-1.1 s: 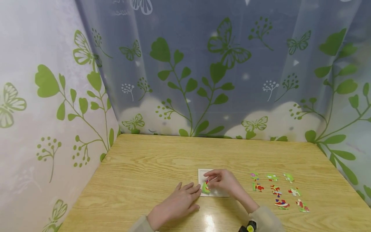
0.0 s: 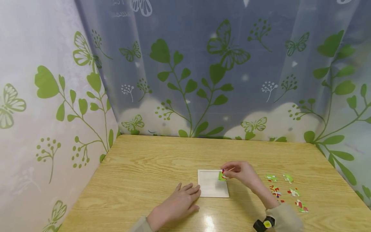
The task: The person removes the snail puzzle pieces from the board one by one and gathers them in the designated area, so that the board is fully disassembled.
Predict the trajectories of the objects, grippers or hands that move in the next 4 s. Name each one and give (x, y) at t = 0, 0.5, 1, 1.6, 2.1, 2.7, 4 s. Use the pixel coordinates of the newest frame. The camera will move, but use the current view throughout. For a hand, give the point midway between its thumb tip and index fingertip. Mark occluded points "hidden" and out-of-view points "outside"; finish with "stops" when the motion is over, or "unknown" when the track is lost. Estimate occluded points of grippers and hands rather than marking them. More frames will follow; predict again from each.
green snail puzzle piece: (223, 175) (233, 174) (243, 176) (252, 178) (255, 182) (258, 192) hidden
right hand: (221, 168) (230, 167) (240, 167) (248, 169) (250, 174) (253, 184) unknown

